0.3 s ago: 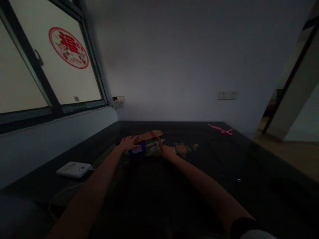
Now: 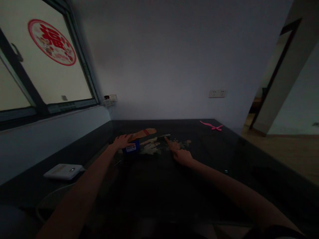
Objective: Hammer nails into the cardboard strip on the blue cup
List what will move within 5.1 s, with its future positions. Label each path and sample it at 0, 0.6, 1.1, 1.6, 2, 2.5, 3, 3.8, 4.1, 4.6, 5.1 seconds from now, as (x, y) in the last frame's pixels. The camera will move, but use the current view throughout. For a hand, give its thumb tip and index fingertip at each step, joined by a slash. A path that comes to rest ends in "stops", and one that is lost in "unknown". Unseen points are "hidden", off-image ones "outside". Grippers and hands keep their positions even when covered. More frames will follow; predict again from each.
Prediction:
brown cardboard strip with red stripes: (138, 135) (158, 139) (182, 149) (185, 152) (182, 152) stops
blue cup with label: (131, 147) (151, 151) (169, 162) (173, 165) stops
wooden-handled hammer: (169, 144) (202, 159) (211, 169) (212, 170) stops
left hand: (135, 144)/(132, 135) (153, 150)/(151, 138) (173, 162)/(173, 145) (176, 161)/(173, 141) (132, 151)/(131, 148) (130, 163)/(132, 155) (143, 183)/(150, 172) (177, 204)/(189, 193) (184, 200)/(193, 188) (178, 186)/(184, 179) (172, 198)/(176, 189)
right hand: (175, 156)/(172, 151) (208, 175)/(204, 166) (214, 180)/(209, 171) (214, 177)/(211, 169) stops

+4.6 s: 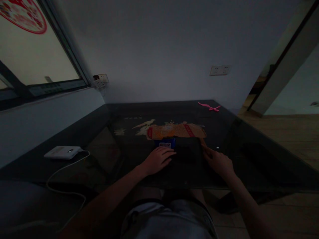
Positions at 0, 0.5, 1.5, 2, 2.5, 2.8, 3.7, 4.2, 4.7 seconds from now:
left hand: (171, 161)/(177, 155) (165, 170)/(169, 163) (159, 160)/(164, 155) (163, 162)/(168, 156) (164, 162)/(170, 156) (162, 165)/(167, 157) (155, 167)/(154, 167) (152, 161)/(153, 160) (150, 154)/(151, 151)

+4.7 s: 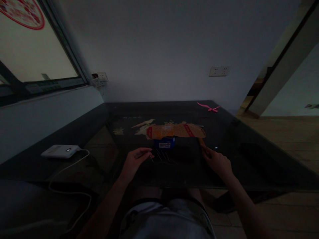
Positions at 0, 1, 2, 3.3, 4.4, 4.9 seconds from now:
wooden-handled hammer: (204, 146) (203, 146) hidden (176, 119) (177, 123) (176, 123)
thin metal nail: (152, 158) (157, 126) stops
left hand: (150, 153)/(151, 150) (156, 124)/(156, 123) (157, 126)/(158, 125) stops

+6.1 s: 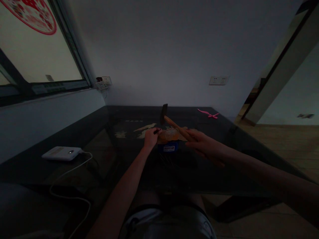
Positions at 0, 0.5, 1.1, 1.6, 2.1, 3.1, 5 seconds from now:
wooden-handled hammer: (181, 131) (181, 133) (184, 135) (199, 145) (203, 148) (206, 165) (204, 158)
left hand: (161, 132)/(162, 131) (161, 131)/(162, 131) (161, 131)/(162, 131) (161, 132)/(162, 131) (159, 130)/(159, 125) (169, 169)/(168, 167) (163, 132)/(163, 130)
right hand: (185, 146)/(179, 136) (184, 147)/(178, 138) (187, 149)/(182, 141) (202, 158)/(197, 147) (204, 159)/(200, 148) (213, 190)/(208, 173) (206, 174)/(203, 159)

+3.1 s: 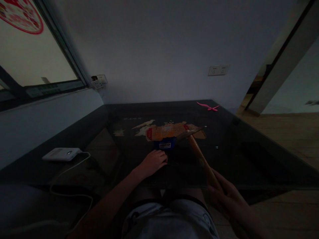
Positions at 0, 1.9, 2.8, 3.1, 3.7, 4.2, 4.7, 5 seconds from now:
wooden-handled hammer: (202, 159) (199, 153) (179, 128) (181, 126) (179, 133) (180, 132) (182, 130) (182, 133)
left hand: (166, 165)/(165, 163) (159, 128)/(159, 126) stops
right hand: (209, 184)/(205, 167) (201, 169)/(199, 154) (182, 141)/(176, 132) (183, 140)/(176, 129) (183, 145)/(176, 134) stops

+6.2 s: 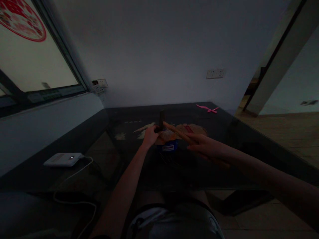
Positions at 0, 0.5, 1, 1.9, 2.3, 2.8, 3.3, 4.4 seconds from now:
wooden-handled hammer: (184, 136) (185, 134) (185, 133) (184, 134) (184, 133) (183, 136) (185, 138) (222, 162)
left hand: (161, 131)/(161, 129) (161, 132)/(161, 129) (162, 131)/(162, 130) (161, 131)/(161, 129) (162, 131)/(161, 129) (162, 131)/(161, 129) (161, 131)/(161, 129) (178, 170)/(178, 167)
right hand: (188, 148)/(180, 139) (189, 147)/(180, 136) (188, 147)/(180, 135) (188, 149)/(179, 137) (187, 148)/(179, 138) (186, 150)/(179, 140) (186, 150)/(181, 139) (227, 185)/(222, 170)

